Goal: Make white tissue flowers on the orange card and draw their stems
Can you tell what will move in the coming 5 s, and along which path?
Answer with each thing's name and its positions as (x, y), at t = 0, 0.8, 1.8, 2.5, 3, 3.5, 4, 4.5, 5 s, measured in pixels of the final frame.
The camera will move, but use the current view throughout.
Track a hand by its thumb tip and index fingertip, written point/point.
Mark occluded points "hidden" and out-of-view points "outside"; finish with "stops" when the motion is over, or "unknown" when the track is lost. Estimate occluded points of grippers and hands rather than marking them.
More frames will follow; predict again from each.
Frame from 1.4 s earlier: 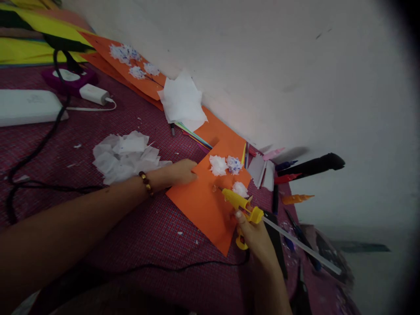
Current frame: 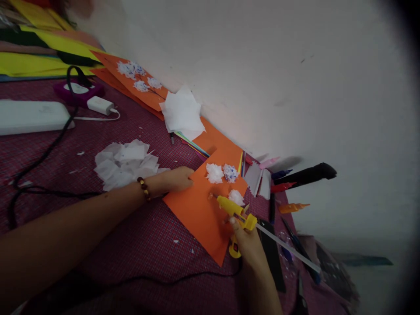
left hand: (192, 187)/(196, 190) (192, 188)/(195, 192) (192, 187)/(196, 191) (191, 187)/(194, 190) (190, 185)/(192, 187) (190, 184)/(193, 186) (188, 183)/(190, 186) stops

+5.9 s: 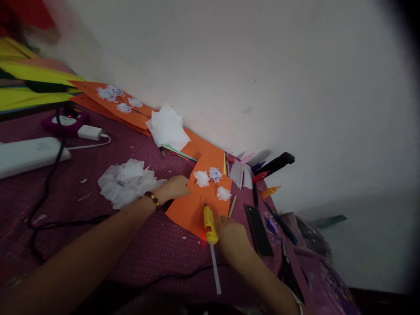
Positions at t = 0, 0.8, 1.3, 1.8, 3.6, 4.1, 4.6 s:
yellow hot glue gun: (209, 224) (250, 235) (271, 261) (235, 232) hidden (122, 125) (117, 124)
left hand: (186, 192)/(186, 195) (192, 177)/(187, 182) (218, 270)/(204, 280) (179, 231)/(176, 234) unknown
right hand: (218, 230)/(217, 228) (251, 242)/(236, 246) (281, 283)/(259, 283) (233, 239)/(226, 230) (211, 211)/(202, 211) (214, 210)/(205, 212) (210, 209)/(205, 214)

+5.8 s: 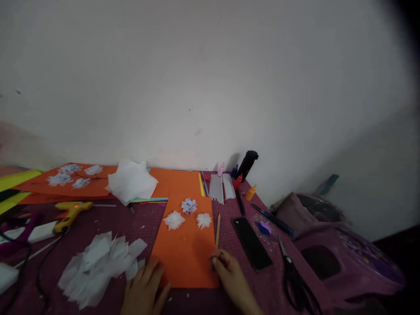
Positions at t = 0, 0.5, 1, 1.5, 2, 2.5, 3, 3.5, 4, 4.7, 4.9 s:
wooden stick: (218, 231) (219, 222) (221, 227) (222, 234) (190, 231) (192, 234) (213, 214) (197, 213) (192, 216) (204, 211) (204, 214)
white tissue square: hidden hidden hidden hidden (160, 256) (176, 239) (180, 219) (182, 229) (182, 232) (181, 232) (179, 232)
left hand: (163, 285)/(165, 269) (163, 295)/(172, 283) (167, 308)/(177, 292) (112, 264)/(116, 254) (157, 241)/(152, 245) (176, 241)/(175, 234) (176, 226)/(181, 227) (178, 232)/(182, 235) (178, 233)/(181, 235) (177, 228)/(180, 228) (152, 215)/(155, 211)
right hand: (213, 259)/(211, 264) (219, 230)/(219, 220) unknown

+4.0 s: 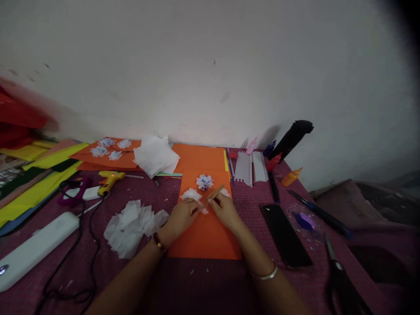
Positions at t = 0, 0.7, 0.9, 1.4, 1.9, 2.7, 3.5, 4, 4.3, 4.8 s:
wooden stick: (213, 196) (228, 192) (227, 197) (224, 203) (226, 206) (214, 217) (214, 222) (239, 207) (233, 208) (228, 208)
white tissue square: hidden hidden hidden (147, 224) (176, 232) (198, 229) (200, 236) (208, 227) (209, 214) (209, 213)
left hand: (199, 210)/(202, 212) (197, 206)/(201, 206) (170, 193)/(173, 188) (147, 232)/(146, 229) (175, 232)/(170, 229) (198, 230)/(194, 232) (195, 232)/(194, 233) (199, 227)/(198, 230) (204, 211)/(202, 216) (196, 209)/(196, 210)
right hand: (210, 200)/(209, 202) (222, 193)/(219, 195) (222, 198)/(220, 199) (218, 203)/(218, 204) (221, 205)/(220, 205) (202, 229)/(206, 231) (207, 232)/(210, 235) (235, 202)/(228, 210) (225, 206)/(224, 214) (221, 207)/(219, 214)

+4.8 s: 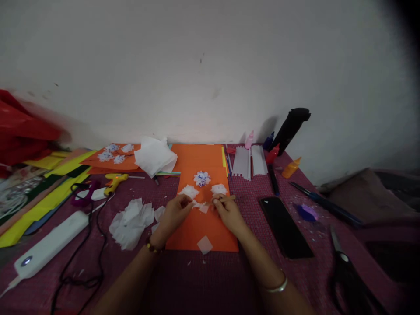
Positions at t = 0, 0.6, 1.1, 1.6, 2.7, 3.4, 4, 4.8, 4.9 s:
wooden stick: (220, 200) (217, 200) (219, 198) (222, 198) (218, 202) (220, 201) (202, 208) (220, 205) (216, 207)
white tissue square: (205, 245) (205, 245) (205, 245) (207, 246) (207, 245) (205, 242) (182, 215) (197, 206) (197, 206)
left hand: (192, 204)/(192, 205) (187, 217)/(188, 221) (191, 223)/(192, 226) (201, 245)/(205, 245) (202, 250)/(210, 245) (199, 246)/(200, 250) (176, 213)/(181, 217) (192, 204)/(198, 204) (192, 204)/(198, 204)
right hand: (215, 200)/(213, 208) (212, 198)/(211, 206) (216, 195)/(213, 200) (217, 196)/(215, 201) (213, 200)/(213, 206) (214, 199)/(213, 206) (202, 211)/(195, 212) (212, 204)/(206, 209) (209, 206)/(205, 213)

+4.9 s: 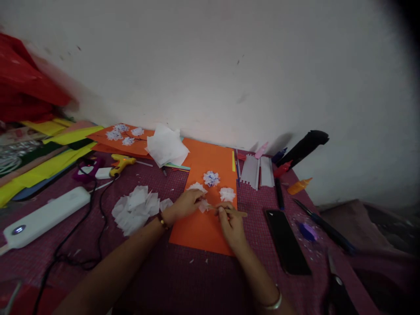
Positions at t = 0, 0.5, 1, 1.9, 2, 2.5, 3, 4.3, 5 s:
wooden stick: (228, 210) (214, 205) (217, 204) (230, 204) (229, 204) (228, 207) (235, 205) (228, 207) (225, 209)
white tissue square: hidden hidden hidden hidden hidden (161, 223) (152, 210) (192, 198) (193, 199)
left hand: (200, 202)/(205, 203) (200, 201)/(204, 204) (196, 200)/(203, 201) (158, 233)/(159, 231) (157, 229)/(157, 232) (163, 229)/(159, 227) (152, 216)/(151, 221) (191, 205)/(189, 204) (190, 207)/(190, 206)
right hand: (221, 207)/(215, 213) (210, 207)/(205, 212) (214, 202)/(210, 208) (228, 201)/(224, 205) (228, 201)/(224, 206) (225, 203)/(221, 208) (234, 201)/(229, 205) (224, 205)/(221, 213) (220, 207)/(215, 216)

